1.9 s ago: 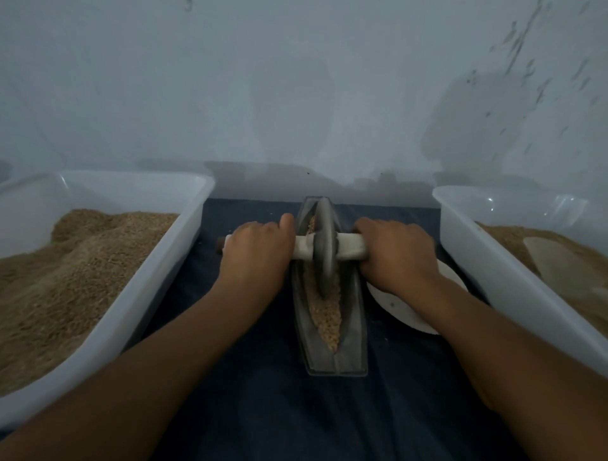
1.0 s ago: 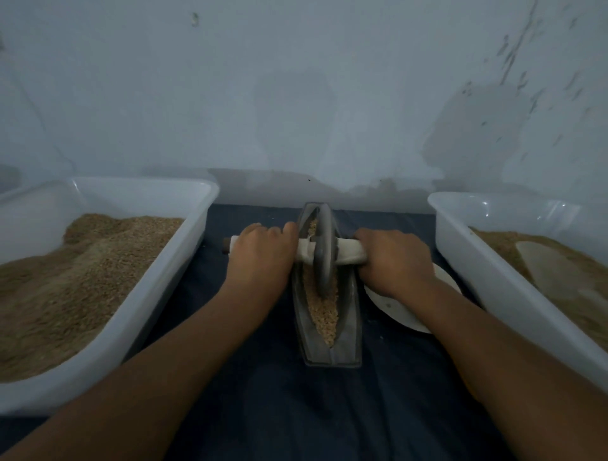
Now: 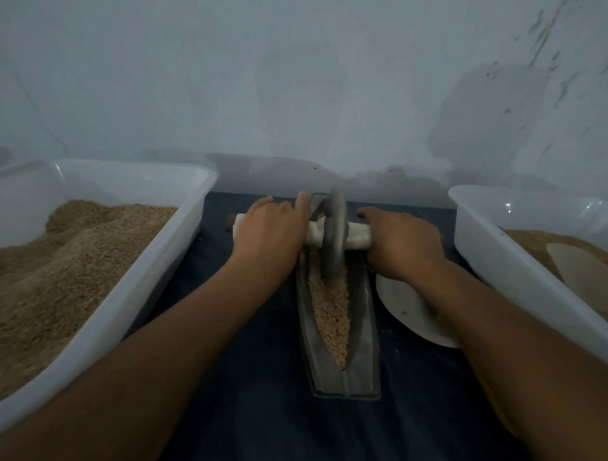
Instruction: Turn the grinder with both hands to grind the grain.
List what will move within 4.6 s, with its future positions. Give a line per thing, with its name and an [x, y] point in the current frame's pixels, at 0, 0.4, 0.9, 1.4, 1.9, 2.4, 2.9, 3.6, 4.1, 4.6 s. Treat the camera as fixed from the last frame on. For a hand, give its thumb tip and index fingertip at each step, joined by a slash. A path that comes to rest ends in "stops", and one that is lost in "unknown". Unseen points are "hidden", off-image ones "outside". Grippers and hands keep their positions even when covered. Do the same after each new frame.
metal grinding wheel with white-wrapped handles: [334, 235] [335, 224] [336, 258] [337, 266] [331, 228] [336, 244] [345, 277] [336, 232] [335, 224] [339, 258]
left hand: [288, 228]/[303, 182] [291, 213]/[296, 201] [282, 251]/[289, 236] [278, 271]/[288, 249] [284, 225]/[288, 220] [285, 236]/[290, 231] [278, 283]/[295, 265] [288, 225]/[295, 219] [289, 214]/[296, 212] [279, 253]/[289, 246]
right hand: [365, 247]/[358, 206] [361, 240]/[352, 208] [368, 268]/[376, 256] [386, 280]/[393, 271] [363, 247]/[365, 232] [370, 251]/[375, 245] [386, 293]/[391, 276] [364, 251]/[370, 239] [366, 246]/[374, 236] [386, 259]/[388, 260]

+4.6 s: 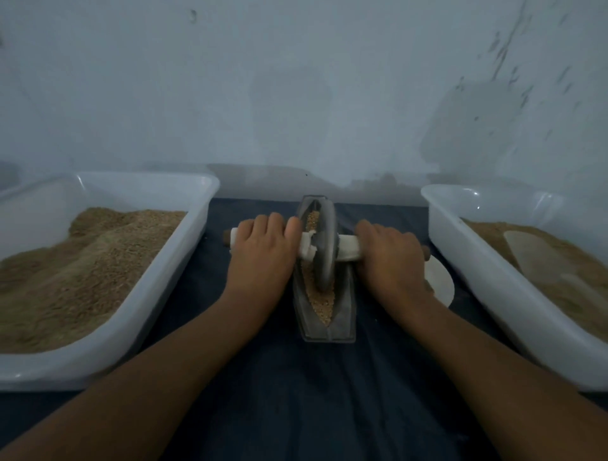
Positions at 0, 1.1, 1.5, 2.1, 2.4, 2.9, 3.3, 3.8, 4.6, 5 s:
metal grinding wheel with white-wrapped handles: [326, 246] [322, 224] [323, 226] [326, 255] [324, 257] [323, 232] [323, 224] [325, 245] [322, 240] [319, 227]
left hand: [276, 244]/[284, 237] [284, 217]/[285, 214] [286, 219]/[287, 215] [278, 261]/[285, 244] [267, 266]/[279, 253] [278, 225]/[284, 227] [280, 216]/[285, 219] [274, 237]/[281, 236] [285, 243]/[286, 230] [283, 224]/[285, 215]
right hand: [366, 247]/[367, 247] [353, 245]/[355, 234] [353, 243]/[357, 235] [364, 260]/[369, 254] [370, 259]/[371, 254] [352, 244]/[352, 235] [359, 252]/[362, 243] [361, 251]/[364, 247] [354, 251]/[357, 242] [355, 252]/[359, 242]

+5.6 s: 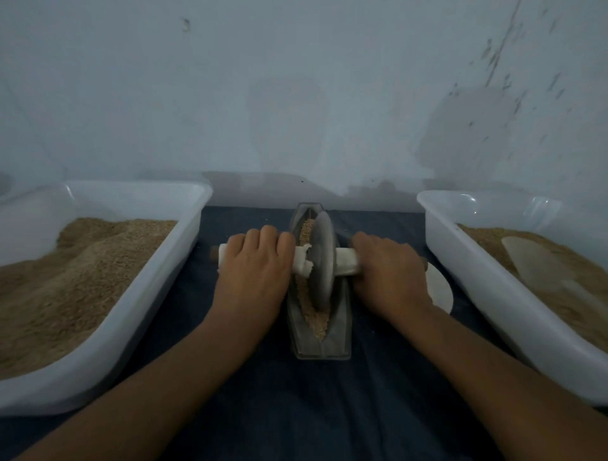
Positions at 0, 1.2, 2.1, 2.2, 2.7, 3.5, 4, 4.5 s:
metal grinding wheel with white-wrapped handles: [322, 260] [318, 237] [324, 270] [322, 267] [317, 238] [321, 256] [322, 268] [315, 236]
left hand: [275, 268]/[280, 256] [278, 233]/[280, 222] [263, 278]/[276, 253] [262, 279]/[275, 255] [275, 235]/[279, 225] [273, 257]/[281, 238] [269, 281]/[277, 257] [276, 229]/[278, 228]
right hand: [356, 269]/[363, 262] [347, 259]/[351, 245] [365, 280]/[371, 266] [364, 277]/[370, 264] [347, 256]/[350, 245] [354, 265]/[359, 260] [359, 278]/[368, 267] [347, 258]/[350, 247]

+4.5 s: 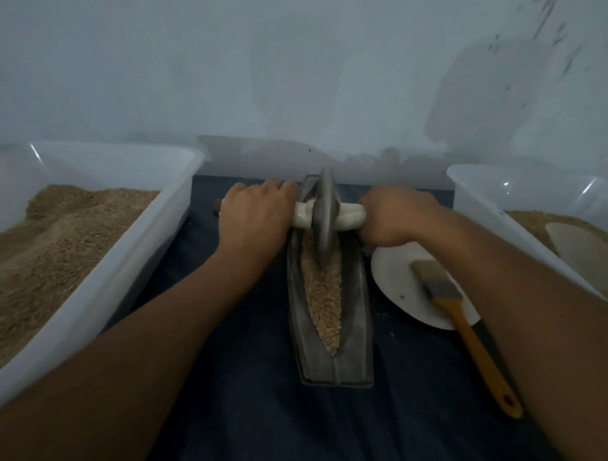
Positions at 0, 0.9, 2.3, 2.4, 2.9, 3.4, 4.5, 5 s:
metal grinding wheel with white-wrapped handles: [325, 216] [332, 247] [331, 218] [330, 224] [331, 258] [326, 229] [326, 244] [327, 250]
left hand: [278, 206]/[281, 205] [268, 239]/[276, 230] [280, 205]/[284, 207] [277, 209]/[281, 211] [266, 265]/[274, 248] [272, 220]/[276, 221] [269, 245]/[274, 237] [258, 253]/[267, 246]
right hand: [361, 242]/[366, 229] [375, 263]/[386, 250] [362, 240]/[367, 229] [363, 237]/[367, 230] [381, 267]/[393, 259] [364, 236]/[363, 228] [372, 246]/[380, 244] [373, 248]/[378, 245]

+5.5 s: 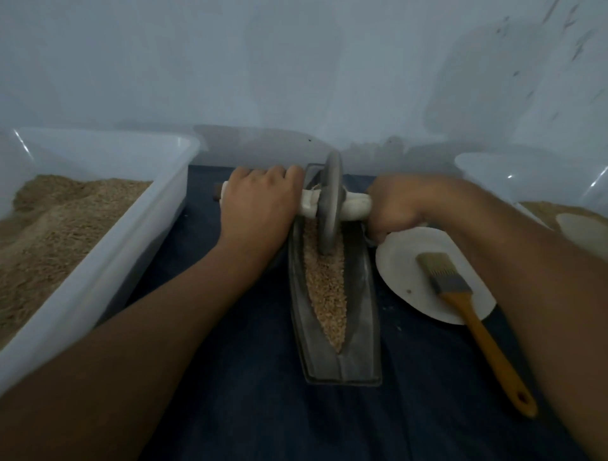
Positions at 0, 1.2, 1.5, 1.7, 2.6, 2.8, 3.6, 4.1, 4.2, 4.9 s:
metal grinding wheel with white-wrapped handles: [331, 203] [337, 252] [333, 229] [330, 212] [335, 234] [341, 248] [331, 213] [332, 212] [331, 218] [337, 243]
left hand: [278, 191]/[284, 194] [257, 265]/[275, 247] [271, 219]/[278, 220] [277, 201]/[284, 200] [270, 229]/[280, 226] [265, 257]/[280, 238] [274, 212]/[280, 203] [279, 206]/[283, 199] [275, 212]/[280, 207] [260, 252]/[272, 233]
right hand: [377, 244]/[383, 234] [391, 253]/[397, 250] [373, 234]/[378, 230] [368, 227]/[370, 218] [382, 247]/[390, 239] [387, 260]/[396, 252] [366, 232]/[373, 221] [368, 233]/[370, 222] [368, 230]/[370, 221] [391, 250]/[400, 250]

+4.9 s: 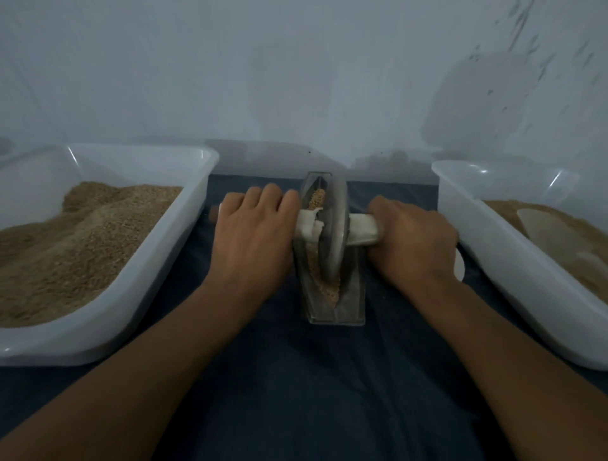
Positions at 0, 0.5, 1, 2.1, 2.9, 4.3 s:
metal grinding wheel with white-wrapped handles: [333, 227] [333, 235] [331, 223] [329, 206] [330, 201] [328, 207]
left hand: [273, 234]/[283, 218] [277, 242]/[282, 223] [277, 222]/[283, 210] [286, 201]/[287, 189] stops
right hand: [377, 233]/[383, 232] [383, 238]/[382, 235] [377, 219]/[378, 219] [360, 232]/[362, 222] [365, 234]/[370, 226] [355, 225]/[359, 209]

